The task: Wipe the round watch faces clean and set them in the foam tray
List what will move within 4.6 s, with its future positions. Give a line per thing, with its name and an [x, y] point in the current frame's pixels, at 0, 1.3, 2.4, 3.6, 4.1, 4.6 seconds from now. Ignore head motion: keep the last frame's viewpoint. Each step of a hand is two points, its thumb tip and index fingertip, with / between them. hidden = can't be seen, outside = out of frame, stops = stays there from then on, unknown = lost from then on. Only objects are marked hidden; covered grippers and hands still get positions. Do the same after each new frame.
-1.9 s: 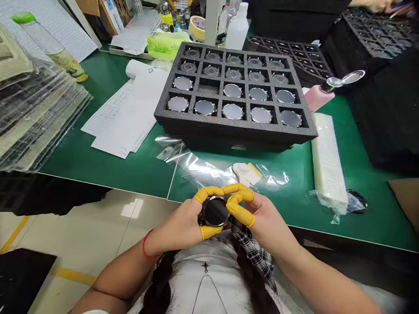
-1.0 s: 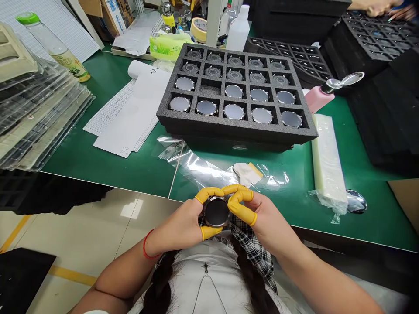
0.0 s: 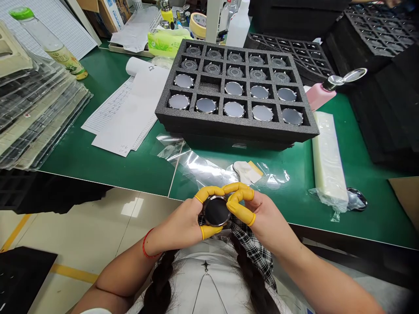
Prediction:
round black watch face: [215, 211] [220, 211] [223, 209] [213, 61] [209, 84] [209, 84]
left hand: [226, 229]/[226, 195] [229, 225]/[234, 201] [229, 227]/[235, 202] unknown
right hand: [226, 204]/[231, 211] [211, 212]/[212, 208] [213, 210]/[211, 202] [216, 56]/[219, 58] [214, 69]/[212, 71] [210, 65]/[216, 58]

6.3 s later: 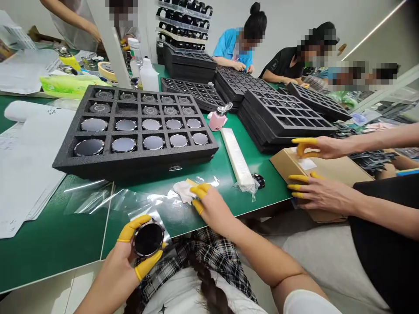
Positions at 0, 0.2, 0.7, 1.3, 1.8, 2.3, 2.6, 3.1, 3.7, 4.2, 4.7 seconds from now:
round black watch face: hidden [153, 238] [156, 234] [153, 244] [158, 244] [160, 247] [157, 245] [158, 242] [160, 238] [162, 234] [179, 280]
small white wiping cloth: [184, 191] [186, 191] [171, 209] [154, 234] [176, 244] [163, 233] [160, 252] [184, 223] [177, 230] [175, 258] [193, 189]
right hand: [196, 199]/[189, 190] [191, 188]/[186, 184] [169, 210]/[158, 209] [160, 239]/[137, 244] [181, 247]/[165, 261] [169, 233]/[143, 239] [165, 258]/[141, 268] [187, 225]/[167, 235] [177, 234]/[165, 238] [180, 255]/[164, 263] [167, 231]/[163, 213]

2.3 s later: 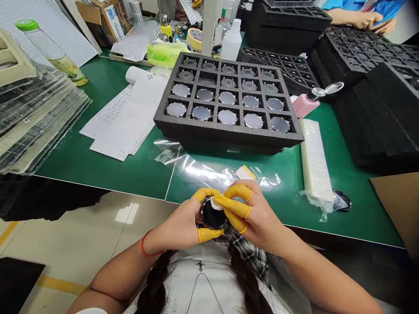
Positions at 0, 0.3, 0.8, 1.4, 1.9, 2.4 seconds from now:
round black watch face: [213, 213] [211, 210] [211, 208] [212, 205] [213, 203] [225, 247]
small white wiping cloth: [217, 203] [211, 217] [235, 203] [225, 206] [220, 228] [247, 176]
left hand: [226, 232]/[222, 201] [227, 232]/[224, 200] [223, 229]/[219, 197] [223, 222]/[218, 194] [221, 217]/[216, 189] [228, 263]/[238, 244]
right hand: [229, 206]/[211, 200] [221, 224]/[204, 221] [244, 207]/[228, 207] [233, 210]/[222, 208] [232, 229]/[220, 227] [220, 202]/[215, 186]

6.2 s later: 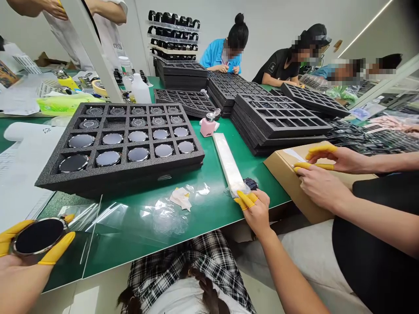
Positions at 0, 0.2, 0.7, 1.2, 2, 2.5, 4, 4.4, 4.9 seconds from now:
round black watch face: hidden hidden [182, 241] [147, 241] [99, 253] [124, 239] [141, 255] [139, 257] [138, 259]
clear protective film strip: [230, 168] [241, 189] [207, 290] outside [137, 242] [138, 217] stops
right hand: [240, 198]/[238, 193] [250, 210]/[244, 205] outside outside [146, 256]/[140, 223] [155, 242]/[149, 244] [141, 241]/[147, 245] [139, 245]/[148, 248] [139, 246]/[147, 250]

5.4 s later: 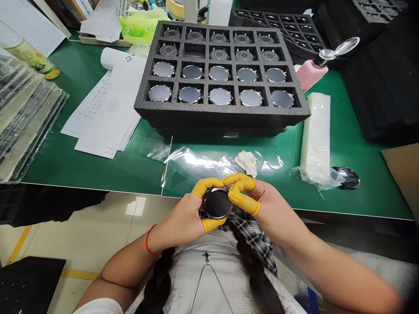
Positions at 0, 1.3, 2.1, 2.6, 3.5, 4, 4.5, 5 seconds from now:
round black watch face: [217, 203] [220, 205] [223, 201] [221, 192] [201, 40] [193, 52] stops
round black watch face: [219, 54] [219, 54] [219, 54] [219, 54] [215, 51] [213, 49] [197, 185] [218, 210]
left hand: [227, 217]/[224, 187] [233, 219]/[230, 187] [229, 216]/[226, 184] [229, 209]/[224, 173] [206, 190]/[212, 174] [203, 183]/[211, 173] [210, 207]/[208, 169] [237, 230]/[233, 195]
right hand: [226, 194]/[229, 200] [212, 200]/[223, 208] [214, 193]/[211, 196] [218, 184]/[219, 192] [203, 40]/[203, 42] [213, 49]/[219, 43] [216, 191]/[195, 195] [226, 216]/[204, 209]

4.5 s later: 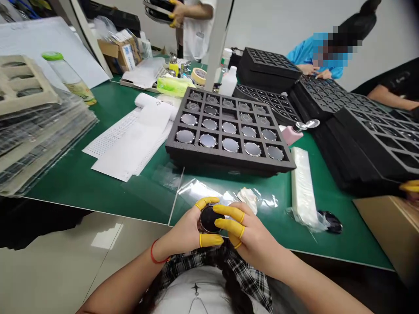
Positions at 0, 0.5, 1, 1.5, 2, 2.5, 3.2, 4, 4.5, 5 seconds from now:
round black watch face: [211, 218] [230, 246] [232, 248] [229, 243] [221, 237] [225, 236] [225, 235] [228, 235] [225, 230] [213, 213]
small white wiping cloth: [248, 198] [248, 198] [248, 198] [248, 198] [248, 198] [246, 197] [227, 227] [250, 226] [239, 229] [251, 210]
left hand: [224, 241]/[220, 203] [247, 269]/[241, 231] [248, 273]/[245, 243] [246, 271]/[243, 244] [233, 264]/[227, 225] [237, 255]/[227, 222] [240, 257]/[232, 223] [240, 254]/[232, 222] [236, 248]/[227, 218] [228, 227]/[209, 197]
right hand: [230, 226]/[213, 228] [239, 252]/[221, 243] [238, 253]/[224, 239] [237, 245]/[225, 246] [250, 225]/[242, 207] [250, 203]/[241, 198] [236, 238]/[222, 228] [258, 230]/[246, 227] [244, 235]/[233, 230] [248, 229]/[248, 212]

